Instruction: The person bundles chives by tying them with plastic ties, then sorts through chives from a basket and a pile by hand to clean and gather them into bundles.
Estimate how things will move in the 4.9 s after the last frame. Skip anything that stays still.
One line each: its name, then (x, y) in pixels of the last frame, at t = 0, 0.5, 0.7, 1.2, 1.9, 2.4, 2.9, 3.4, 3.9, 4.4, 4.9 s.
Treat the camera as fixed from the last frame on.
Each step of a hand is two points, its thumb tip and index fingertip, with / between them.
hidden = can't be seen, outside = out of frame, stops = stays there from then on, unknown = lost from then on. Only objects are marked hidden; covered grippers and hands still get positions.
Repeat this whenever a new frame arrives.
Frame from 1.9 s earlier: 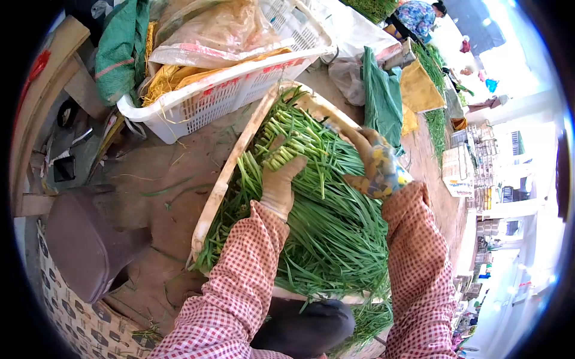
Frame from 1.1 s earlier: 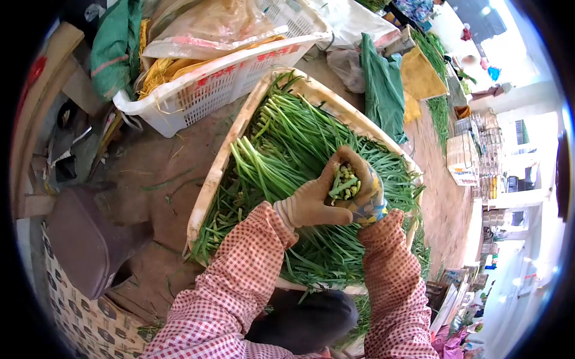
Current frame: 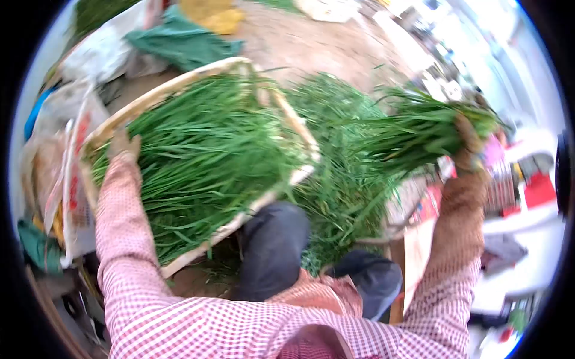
bunch of green chives: (422, 130) (460, 255) (406, 249) (400, 205) (468, 224) (473, 225) (481, 214) (380, 243) (362, 249) (339, 264) (334, 259)
left hand: (133, 133)/(125, 125) (403, 234)/(424, 257) (391, 237)/(408, 243) (399, 208)/(396, 205) (453, 251)/(452, 243) (453, 238)/(459, 223) (351, 212)/(346, 194) (380, 242)/(377, 238) (351, 288)/(349, 268) (332, 307)/(327, 282) (326, 306)/(326, 285)
right hand: (461, 118)/(474, 97) (450, 264)/(476, 243) (367, 301)/(363, 302) (439, 227)/(434, 203) (453, 231)/(449, 222) (477, 219)/(473, 207) (482, 208)/(484, 193) (347, 284)/(357, 278) (407, 254)/(387, 229) (382, 219)/(374, 219) (365, 260)/(372, 236)

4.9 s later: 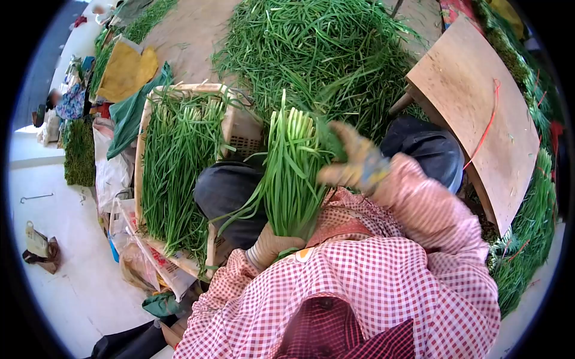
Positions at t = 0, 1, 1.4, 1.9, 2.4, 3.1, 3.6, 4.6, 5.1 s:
bunch of green chives: (293, 184) (309, 185) (329, 201) (328, 188) (324, 193) (315, 193) (305, 188) (316, 190) (309, 188)
left hand: (303, 246)/(305, 217) (314, 240)/(305, 203) (328, 243)/(319, 202) (326, 230)/(324, 194) (308, 253)/(321, 218) (305, 253)/(313, 215) (302, 250)/(304, 213) (307, 244)/(309, 207) (288, 228)/(302, 208)
right hand: (320, 168)/(332, 122) (329, 122)/(330, 121) (300, 180)/(297, 160) (293, 97)/(294, 97) (309, 132)/(303, 142) (372, 49)/(370, 70) (335, 134)/(333, 126) (343, 156)/(333, 144) (347, 92)/(351, 90)

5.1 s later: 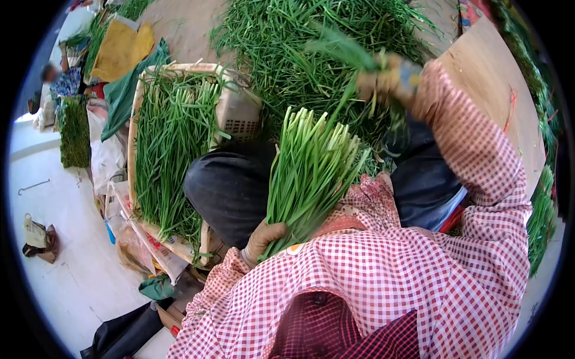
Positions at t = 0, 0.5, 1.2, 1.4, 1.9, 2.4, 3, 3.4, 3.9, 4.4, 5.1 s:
bunch of green chives: (307, 184) (303, 185) (311, 180) (313, 182) (316, 182) (317, 185) (318, 179) (315, 180) (319, 190) (314, 200) (277, 192)
left hand: (284, 228)/(299, 204) (284, 218)/(294, 195) (295, 219)/(300, 197) (296, 217)/(305, 196) (302, 219)/(304, 196) (304, 221)/(303, 197) (303, 225)/(305, 196) (289, 214)/(308, 198) (293, 229)/(306, 207) (290, 253)/(302, 214) (260, 246)/(281, 218)
right hand: (358, 84)/(361, 81) (310, 157)/(319, 135) (329, 86)/(323, 81) (319, 135)/(313, 126) (321, 98)/(316, 78) (300, 123)/(303, 122) (313, 117)/(311, 117) (325, 123)/(319, 118) (320, 140)/(322, 126) (334, 79)/(335, 77) (325, 185)/(316, 156)

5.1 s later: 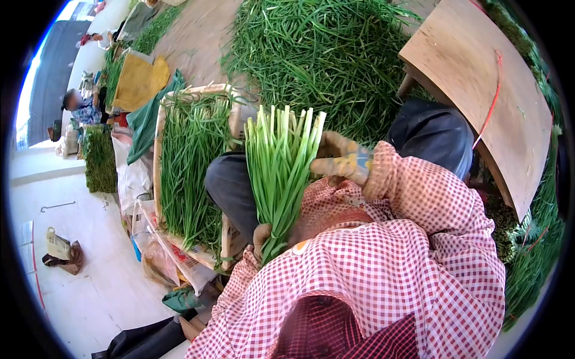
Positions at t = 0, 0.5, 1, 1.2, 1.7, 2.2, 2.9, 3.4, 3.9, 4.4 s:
bunch of green chives: (280, 180) (284, 184) (275, 180) (272, 178) (285, 178) (273, 172) (256, 162) (311, 179) (308, 174) (309, 174)
left hand: (266, 229)/(287, 205) (277, 229)/(293, 208) (273, 228)/(291, 204) (270, 232)/(287, 203) (278, 232)/(294, 204) unknown
right hand: (315, 162)/(310, 143) (348, 114)/(345, 107) (376, 88)/(364, 86) (358, 132)/(350, 117) (315, 138)/(321, 131) (311, 160)/(302, 129) (338, 91)/(297, 106) (341, 82)/(305, 91) (380, 81)/(341, 105) (334, 94)/(329, 87)

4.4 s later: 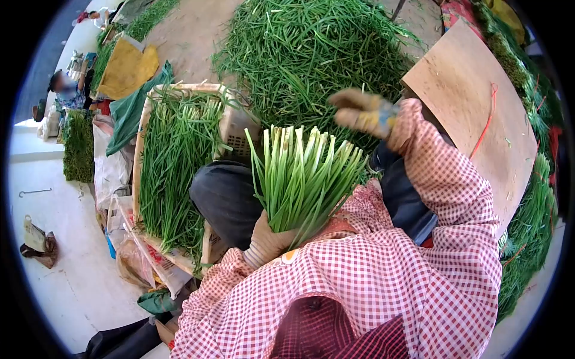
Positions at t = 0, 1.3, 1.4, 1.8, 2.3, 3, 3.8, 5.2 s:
bunch of green chives: (301, 188) (293, 209) (297, 212) (318, 208) (331, 109) (347, 82) (257, 144) (298, 154)
left hand: (303, 223)/(302, 207) (278, 217)/(287, 170) (288, 183)/(294, 164) (309, 179)/(316, 180) (185, 165)/(174, 152) (314, 254)/(323, 227) (260, 189)/(289, 155) (266, 169)/(312, 132)
right hand: (338, 114)/(332, 105) (310, 153)/(297, 127) (313, 157)/(300, 132) (337, 173)/(321, 128) (324, 49)/(331, 37) (336, 17)/outside (287, 256)/(273, 245) (341, 214)/(314, 212)

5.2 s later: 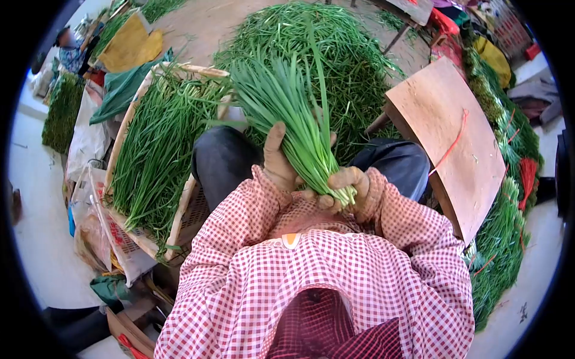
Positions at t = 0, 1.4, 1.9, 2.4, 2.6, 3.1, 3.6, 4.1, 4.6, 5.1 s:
bunch of green chives: (296, 130) (449, 117) (442, 113) (442, 113) (442, 113) hidden hidden hidden hidden hidden
bunch of green chives: hidden hidden hidden hidden hidden (146, 155) (146, 155) (151, 161) (147, 155) (141, 142)
left hand: (277, 123)/(316, 107) (444, 180)/(452, 170) (429, 184)/(442, 170) (418, 184)/(430, 170) (280, 150)/(275, 128) (134, 216)/(141, 230) (133, 218)/(137, 227) (133, 220)/(135, 226) (134, 222)/(138, 228) (126, 214)/(121, 228)
right hand: (333, 178)/(305, 180) (466, 181)/(474, 154) (467, 176)/(472, 153) (455, 154)/(474, 140) (430, 107)/(443, 89) (157, 151)/(138, 141) (125, 191)/(108, 176) (133, 192)/(117, 179) (129, 185)/(119, 175) (115, 177)/(108, 167)

